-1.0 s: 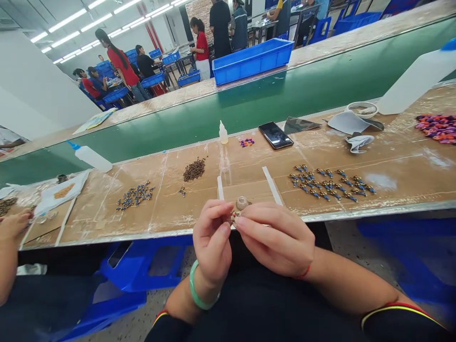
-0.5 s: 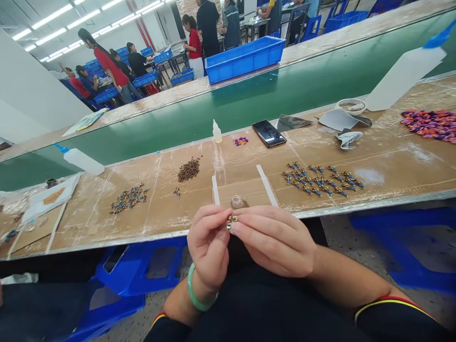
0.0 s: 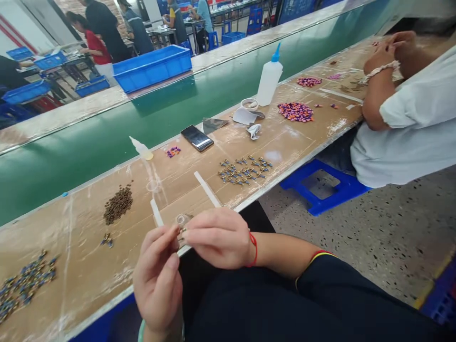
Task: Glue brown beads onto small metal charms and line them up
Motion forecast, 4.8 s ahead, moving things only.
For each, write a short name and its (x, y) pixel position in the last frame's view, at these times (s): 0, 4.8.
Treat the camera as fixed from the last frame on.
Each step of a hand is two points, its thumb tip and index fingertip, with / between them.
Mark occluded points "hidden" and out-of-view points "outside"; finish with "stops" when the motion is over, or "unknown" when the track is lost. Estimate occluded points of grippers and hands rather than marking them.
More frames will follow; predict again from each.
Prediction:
left hand: (172, 251)/(166, 233) (87, 249)/(81, 260)

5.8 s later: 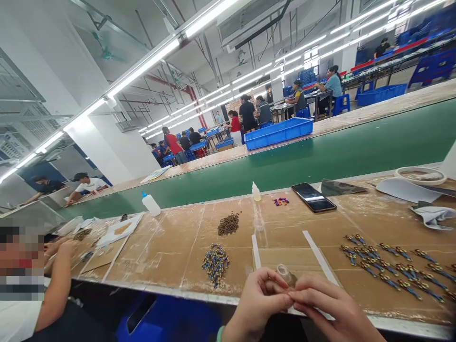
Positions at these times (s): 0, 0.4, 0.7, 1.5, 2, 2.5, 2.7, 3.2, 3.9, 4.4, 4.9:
thin wooden glue stick: hidden hidden hidden hidden hidden hidden hidden (290, 277) (265, 216) (266, 215) (270, 213)
left hand: (296, 301)/(282, 290) (308, 288)/(297, 286) (312, 290)/(305, 295) (285, 279)/(283, 296) (283, 284)/(282, 294) (285, 291)/(280, 294) (269, 283)/(273, 288) (242, 268)/(247, 272) (240, 267)/(246, 275) (239, 265)/(245, 273) (242, 264)/(246, 271)
right hand: (297, 301)/(290, 306) (317, 291)/(308, 293) (326, 292)/(315, 291) (310, 299)/(289, 279) (307, 301)/(282, 279) (308, 301)/(281, 283) (308, 296)/(286, 285) (304, 286)/(289, 282) (262, 214)/(266, 216) (261, 211)/(267, 216) (267, 209)/(274, 217)

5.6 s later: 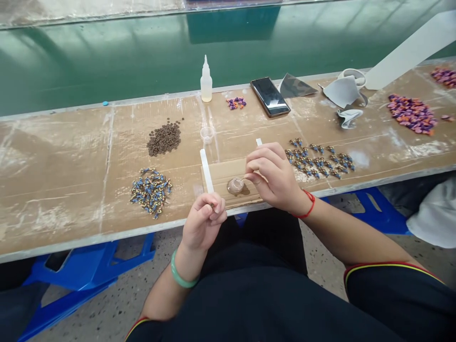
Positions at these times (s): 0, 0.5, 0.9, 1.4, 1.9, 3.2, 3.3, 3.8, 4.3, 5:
gold and blue metal charm: hidden hidden hidden hidden hidden hidden hidden hidden (171, 186) (176, 170)
thin wooden glue stick: (243, 180) (244, 185) (241, 184) (294, 182) (304, 244) (256, 120) (228, 116) hidden hidden hidden
left hand: (214, 207)/(215, 208) (210, 211)/(214, 210) (203, 217)/(208, 212) (227, 227)/(224, 216) (252, 233)/(240, 221) (237, 222)/(231, 218) (225, 217)/(223, 216) (207, 213)/(210, 212) (182, 289)/(191, 271) (144, 261)/(157, 254)
right hand: (246, 175)/(248, 178) (247, 172)/(244, 179) (246, 174)/(244, 183) (305, 177)/(298, 187) (348, 241)/(310, 240) (261, 120)/(253, 131) (232, 115)/(230, 125) (214, 118)/(211, 117) (172, 187)/(179, 186) (164, 172)/(172, 168)

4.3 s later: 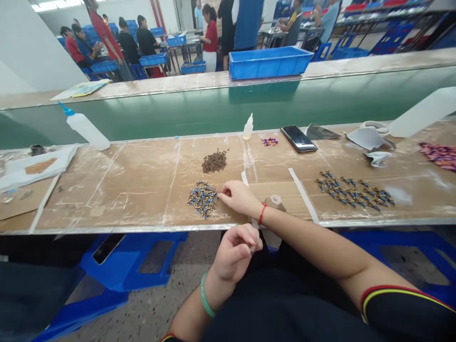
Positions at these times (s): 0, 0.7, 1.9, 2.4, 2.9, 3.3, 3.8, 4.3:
small brown bead: hidden hidden (434, 271) (433, 273) (418, 269) (439, 284) (436, 284) (441, 292)
gold and blue metal charm: (217, 196) (224, 182) outside (452, 277) (444, 277) outside (447, 292) (454, 302)
left hand: (250, 252)/(248, 251) (213, 237)/(217, 237) outside/(407, 267) (447, 286)/(418, 269) (429, 285)/(407, 273) (447, 303)/(441, 290) (430, 293)/(419, 288) (426, 292)/(405, 281)
right hand: (218, 196)/(223, 197) (217, 183)/(221, 181) outside (425, 266)/outside (417, 264)/outside (455, 282)/outside (445, 283)/outside outside

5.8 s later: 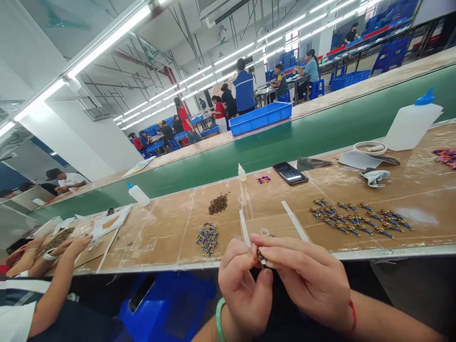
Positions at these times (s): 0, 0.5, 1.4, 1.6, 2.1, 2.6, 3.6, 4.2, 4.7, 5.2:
small brown bead: (259, 256) (263, 247) (268, 232) (271, 233) (273, 230) (269, 232) (275, 236) (270, 243) (268, 244) (268, 229)
gold and blue metal charm: (262, 260) (265, 251) (270, 236) (274, 236) (275, 234) (271, 235) (277, 239) (272, 246) (269, 247) (270, 232)
left hand: (268, 268)/(267, 269) (268, 263)/(268, 257) (267, 252)/(260, 225) (270, 251)/(260, 223) (278, 254)/(268, 235) (274, 252)/(266, 236) (280, 262)/(273, 242) (275, 264)/(265, 247) (272, 266)/(262, 250) (269, 268)/(263, 225)
right hand: (274, 254)/(259, 259) (279, 247)/(264, 249) (285, 240)/(272, 229) (285, 238)/(272, 230) (287, 235)/(274, 234) (287, 233)/(272, 232) (290, 237)/(276, 237) (287, 243)/(273, 243) (283, 245)/(268, 247) (279, 235)/(271, 227)

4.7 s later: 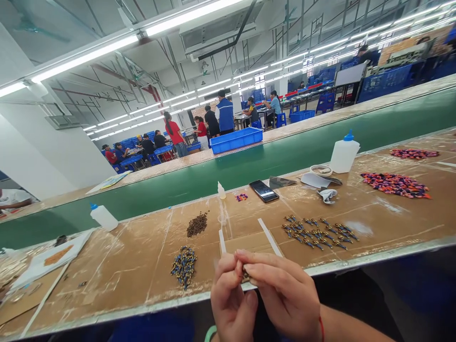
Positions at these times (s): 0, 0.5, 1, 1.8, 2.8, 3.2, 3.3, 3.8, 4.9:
small brown bead: (244, 273) (244, 255) (247, 250) (245, 251) (246, 260) (245, 262) (245, 262) (247, 260) (302, 246)
gold and blue metal charm: (246, 276) (246, 259) (249, 253) (247, 253) (249, 263) (248, 264) (248, 265) (251, 262) (306, 249)
left hand: (250, 298)/(239, 281) (246, 301)/(239, 251) (246, 301)/(241, 252) (243, 286)/(237, 248) (247, 272)/(244, 258) (247, 276)/(244, 259) (247, 279)/(245, 260) (246, 280)/(244, 256) (232, 248)/(229, 239)
right hand: (259, 272)/(244, 277) (255, 260)/(246, 254) (258, 257)/(247, 251) (260, 257)/(248, 256) (258, 269)/(252, 279) (258, 271)/(252, 280) (259, 273)/(253, 281) (260, 268)/(253, 275) (307, 251)/(307, 255)

